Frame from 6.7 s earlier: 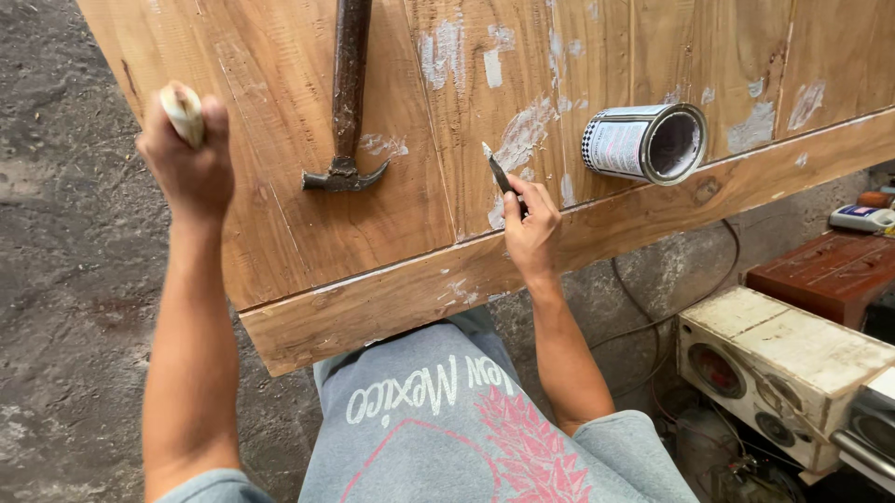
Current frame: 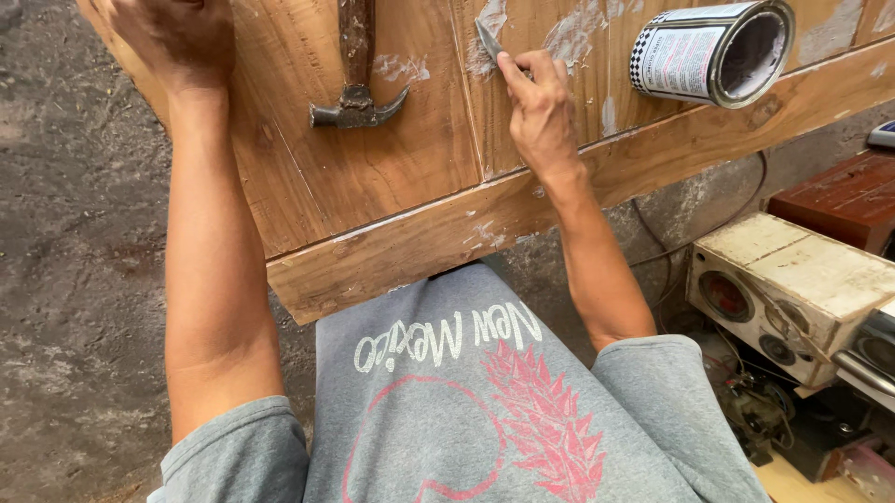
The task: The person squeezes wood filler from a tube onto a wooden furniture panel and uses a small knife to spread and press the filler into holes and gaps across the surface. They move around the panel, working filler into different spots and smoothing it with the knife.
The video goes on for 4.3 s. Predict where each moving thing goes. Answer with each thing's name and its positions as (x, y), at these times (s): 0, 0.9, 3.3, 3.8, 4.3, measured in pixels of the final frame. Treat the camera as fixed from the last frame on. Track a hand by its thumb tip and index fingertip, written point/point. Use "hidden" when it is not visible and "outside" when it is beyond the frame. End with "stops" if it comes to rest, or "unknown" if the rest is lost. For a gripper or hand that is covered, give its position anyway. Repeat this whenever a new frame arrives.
small dark-handled knife: (495, 49) (516, 36) outside outside outside
right hand: (520, 85)/(502, 62) (538, 82)/(521, 53) (514, 37)/(506, 4) (541, 18)/outside (552, 33)/outside

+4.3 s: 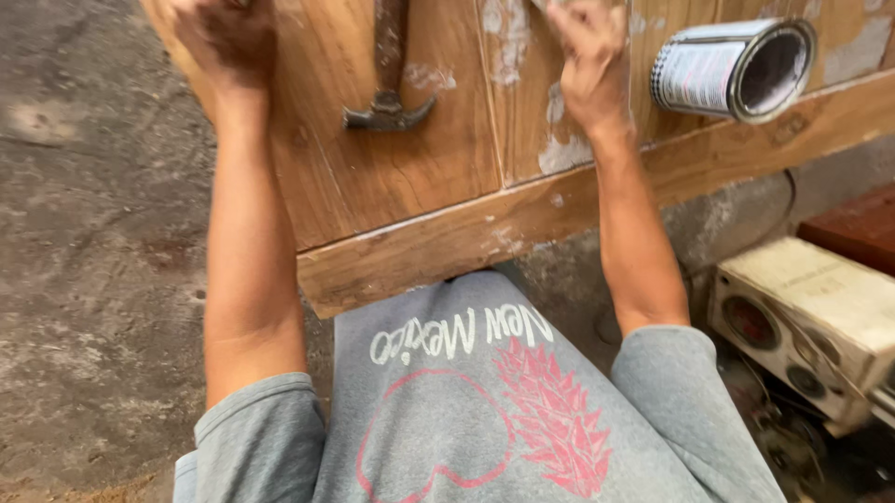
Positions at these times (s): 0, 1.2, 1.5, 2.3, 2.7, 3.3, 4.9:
small dark-handled knife: (543, 6) (780, 158) (837, 73) (824, 31) hidden hidden (116, 60)
open tin can with white label: (731, 70) (731, 70) (731, 70) (746, 58) (561, 189) (380, 155) outside
right hand: (573, 47)/(542, 14) (736, 167)/(768, 147) (742, 115)/(874, 52) (723, 86)/(884, 7) (565, 220)/(612, 195) (382, 200)/(439, 134) (105, 68)/(145, 11)

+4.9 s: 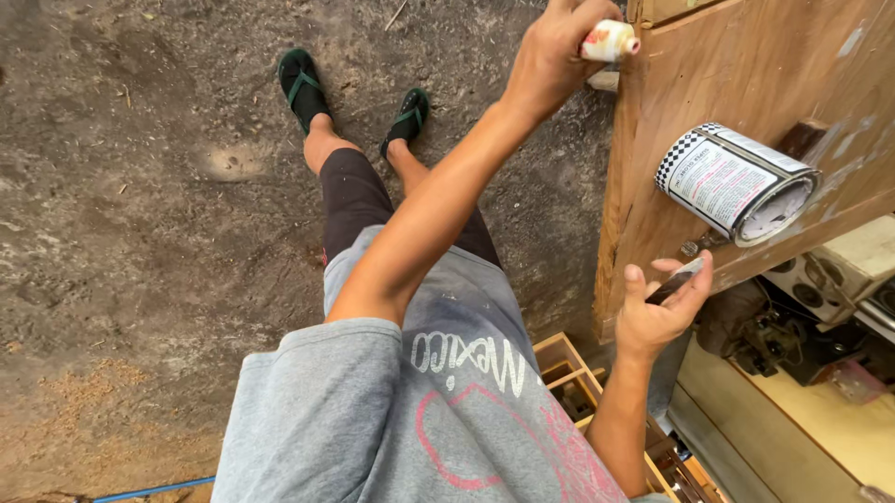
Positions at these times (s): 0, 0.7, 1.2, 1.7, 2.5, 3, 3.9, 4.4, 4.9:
small white filler tube: (607, 42) (578, 12) outside outside (592, 66) (664, 58) (575, 139) (499, 228) (497, 200)
small dark-handled knife: (674, 282) (653, 276) (645, 276) (649, 268) (682, 265) (749, 309) (542, 402) (471, 427) (462, 431)
right hand: (629, 268)/(704, 260) (613, 269)/(677, 245) (609, 272)/(668, 244) (622, 276)/(662, 251) (665, 278)/(672, 264) (727, 327)/(760, 317) (524, 412)/(532, 416) (452, 439)/(459, 442) (441, 443)/(449, 444)

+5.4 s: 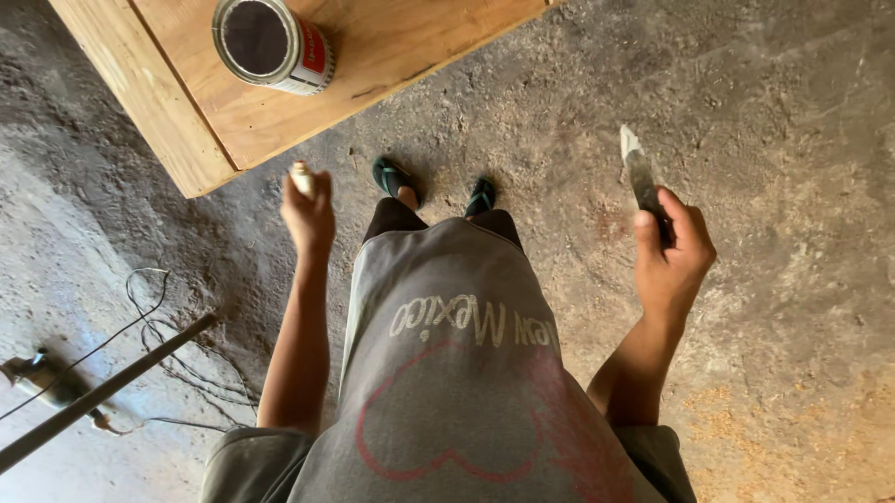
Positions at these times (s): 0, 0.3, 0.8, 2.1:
small white filler tube: (302, 180) (229, 162) (161, 72) (155, 63)
small dark-handled knife: (642, 182) (600, 139) (536, 55) outside
left hand: (324, 169)/(310, 169) (250, 168)/(241, 169) (180, 78)/(172, 88) (177, 66)/(146, 73)
right hand: (640, 211)/(660, 191) (607, 173)/(626, 150) (536, 86)/(556, 62) outside

